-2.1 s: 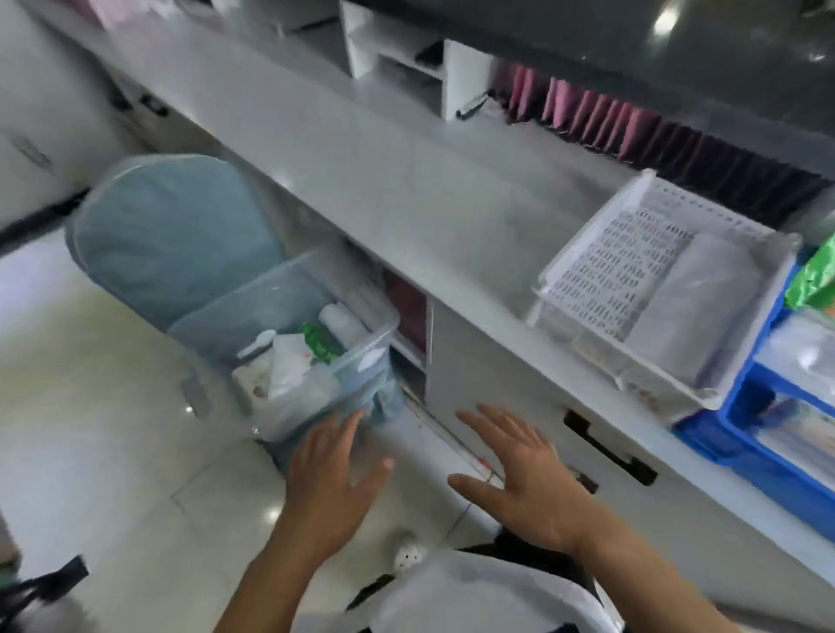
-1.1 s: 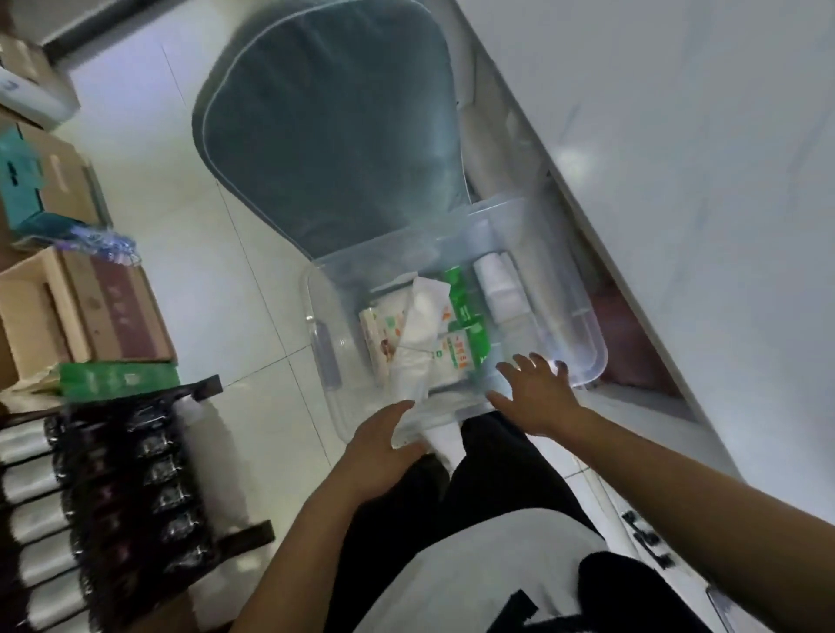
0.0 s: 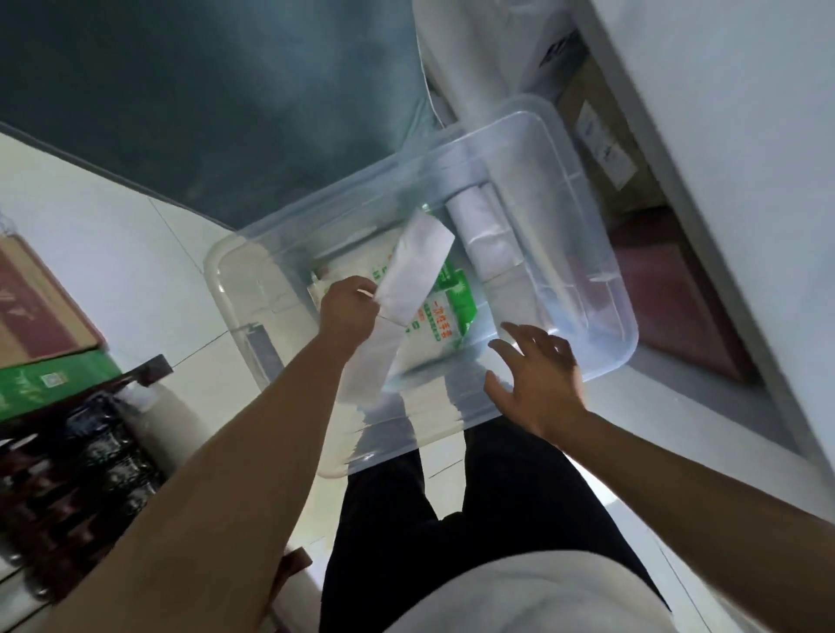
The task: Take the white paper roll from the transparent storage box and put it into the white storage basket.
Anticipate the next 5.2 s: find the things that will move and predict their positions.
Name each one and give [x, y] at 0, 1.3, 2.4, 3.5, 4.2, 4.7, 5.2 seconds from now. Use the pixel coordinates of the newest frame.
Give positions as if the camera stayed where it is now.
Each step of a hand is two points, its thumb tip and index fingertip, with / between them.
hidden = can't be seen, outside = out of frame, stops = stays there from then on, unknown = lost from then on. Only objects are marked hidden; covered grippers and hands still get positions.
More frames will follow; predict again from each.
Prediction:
white paper roll with rubber band: [397, 307] outside outside outside outside outside hidden
white paper roll with rubber band: [498, 265] [498, 265] [498, 265] [497, 316] [451, 462] outside outside
left hand: [371, 308]/[377, 295] outside [424, 382]/[429, 363] [498, 327]/[494, 327] outside/[352, 573] outside outside
right hand: [490, 374]/[494, 350] outside [499, 445]/[521, 387] [537, 430]/[539, 389] [536, 459]/[517, 388] outside outside

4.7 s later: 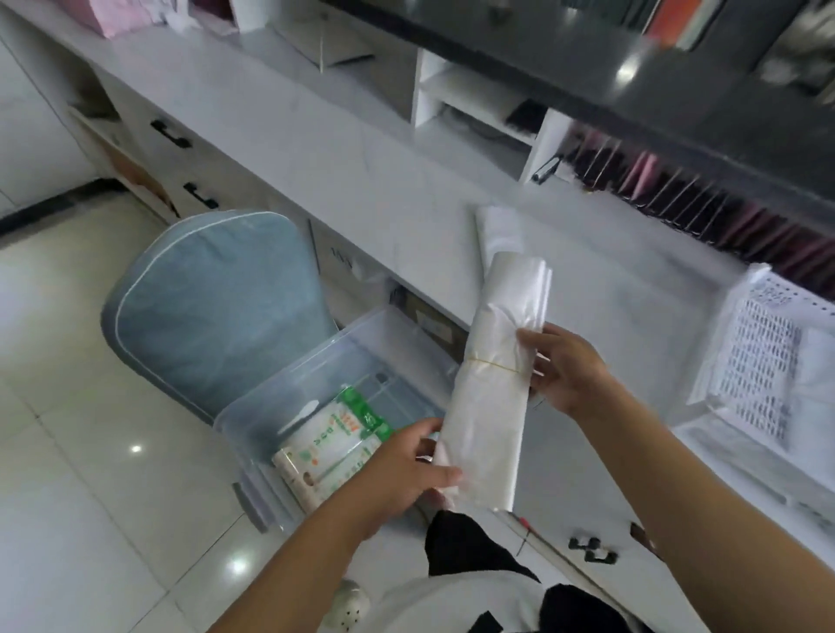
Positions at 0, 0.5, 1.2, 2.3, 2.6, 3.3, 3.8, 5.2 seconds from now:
white paper roll with rubber band: [496, 376] [536, 242] [530, 241] [554, 346] [697, 393] outside [784, 354] [768, 363]
left hand: [463, 479]/[458, 432] [516, 323]/[511, 303] [518, 298]/[503, 291] [534, 356]/[531, 341] [660, 403]/[664, 370] [764, 333]/[750, 319] [721, 350]/[737, 331] [534, 392]/[526, 355]
right hand: [514, 341]/[511, 332] [530, 244]/[525, 228] [473, 246]/[486, 215] [555, 382]/[549, 355] [708, 407]/[673, 401] outside [762, 369]/[767, 361] [655, 337]/[656, 303]

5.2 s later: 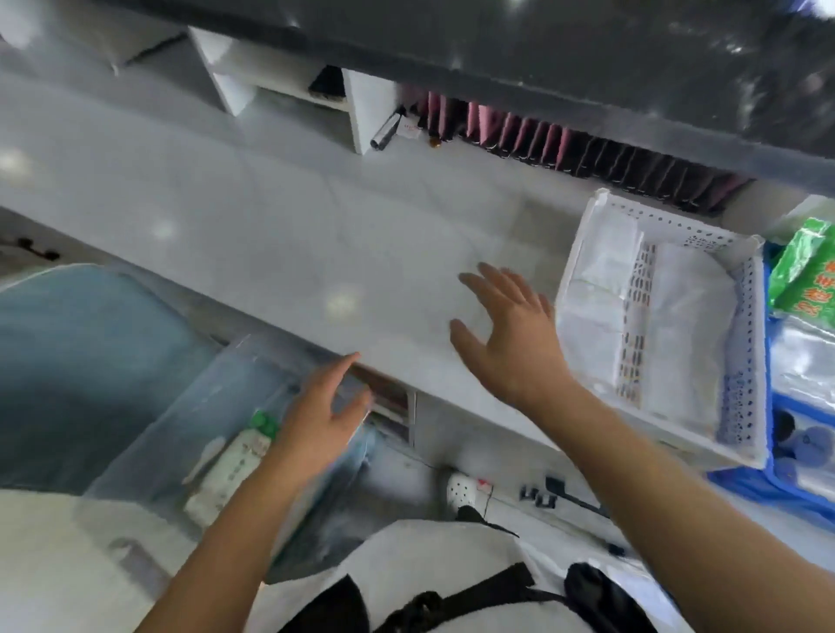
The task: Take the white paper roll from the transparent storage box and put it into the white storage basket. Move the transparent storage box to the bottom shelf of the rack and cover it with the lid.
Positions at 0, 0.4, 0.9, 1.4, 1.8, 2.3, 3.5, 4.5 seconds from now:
transparent storage box: [222, 463] [222, 463] [222, 463] [224, 443] [202, 465] [194, 483] outside outside
left hand: [357, 404]/[350, 363] [228, 604]/[196, 580] [203, 600]/[171, 580] [158, 582]/[132, 588] [141, 593]/[128, 581] [125, 611]/[109, 594] [259, 559]/[263, 544] outside
right hand: [443, 326]/[451, 281] [277, 525]/[280, 492] [260, 498]/[269, 478] [279, 515]/[303, 504] [275, 538]/[284, 530] [286, 424]/[295, 391] outside unknown

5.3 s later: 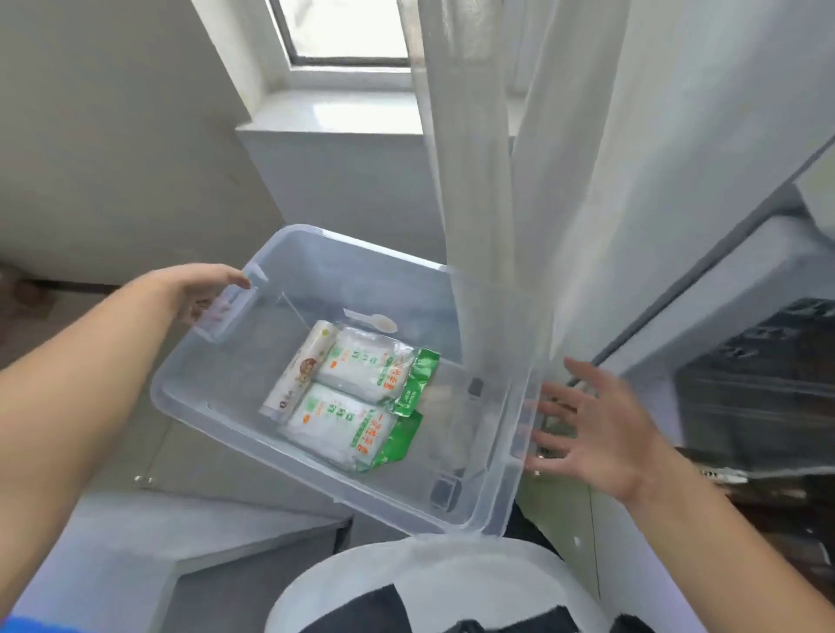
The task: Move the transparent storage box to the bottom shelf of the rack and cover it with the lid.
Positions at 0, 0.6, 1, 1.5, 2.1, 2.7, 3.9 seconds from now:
transparent storage box: [355, 381] [188, 291] [67, 275] outside outside outside outside
left hand: [250, 288]/[237, 294] [46, 290]/[41, 304] outside outside outside outside outside
right hand: [559, 370]/[524, 392] [305, 210]/[307, 227] [148, 167]/[162, 191] outside outside outside outside

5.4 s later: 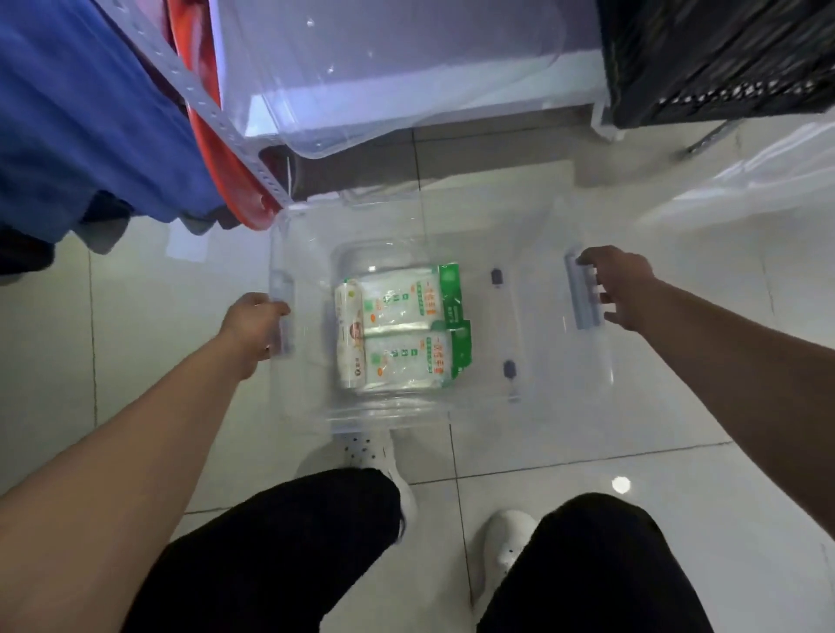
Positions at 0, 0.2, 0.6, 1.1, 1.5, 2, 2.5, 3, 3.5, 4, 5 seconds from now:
transparent storage box: [441, 313] [439, 285] [438, 290] [427, 316] stops
transparent box lid: [404, 59] [404, 59] [404, 59] [402, 76] [433, 39] [418, 245] [438, 275] [442, 279] [444, 279] [447, 272] [414, 268]
left hand: [285, 314]/[284, 306] [292, 296]/[294, 275] [297, 276]/[290, 248] [312, 187]/[315, 173] [297, 92]/[273, 38] [243, 120]/[223, 74] [378, 251]/[358, 212] [357, 245]/[327, 203] [306, 286]/[295, 273] [348, 260]/[344, 213] [461, 297]/[451, 250]
right hand: [573, 262]/[580, 270] [559, 251]/[563, 252] [518, 267]/[555, 220] [524, 277]/[543, 228] [537, 261]/[570, 215] [592, 206]/[613, 166] [466, 269]/[482, 226] [460, 272]/[476, 228] [461, 272]/[477, 229] [465, 272]/[481, 229] [553, 258]/[561, 261]

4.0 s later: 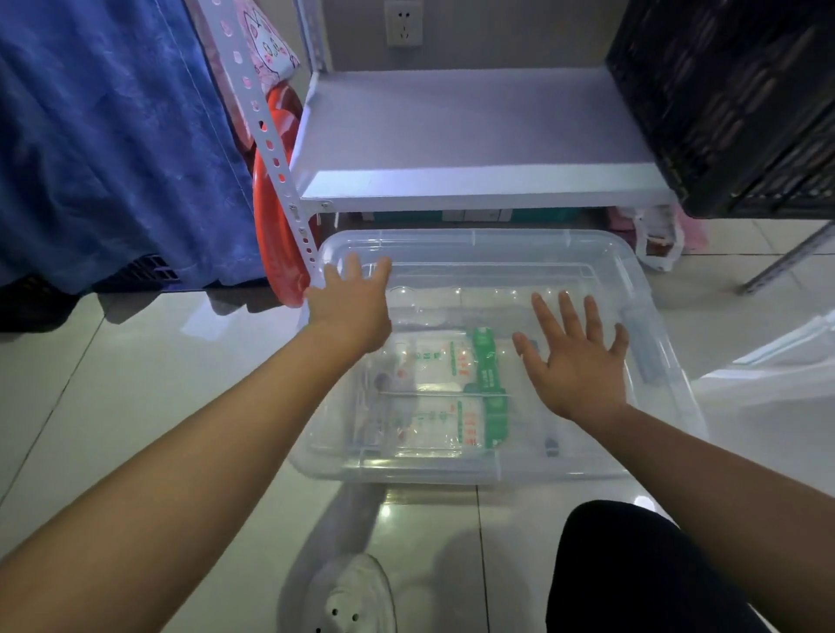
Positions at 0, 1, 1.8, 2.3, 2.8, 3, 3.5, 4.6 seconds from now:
transparent storage box: [489, 376] [489, 376] [489, 376] [486, 372] [651, 167] [646, 70] [592, 110] [512, 55]
transparent box lid: [493, 352] [450, 350] [462, 350] [479, 349] [571, 158] [580, 44] [557, 101] outside
left hand: [378, 313]/[383, 263] [519, 366]/[505, 313] [458, 389]/[463, 340] [315, 431]/[311, 387] [211, 304]/[250, 234] [341, 197]/[322, 122] [391, 265]/[367, 173] [410, 73]/outside
right hand: [524, 334]/[540, 293] [635, 332]/[636, 351] [642, 358]/[657, 343] [665, 442]/[655, 401] outside outside [680, 294]/[708, 211] [596, 47]/outside

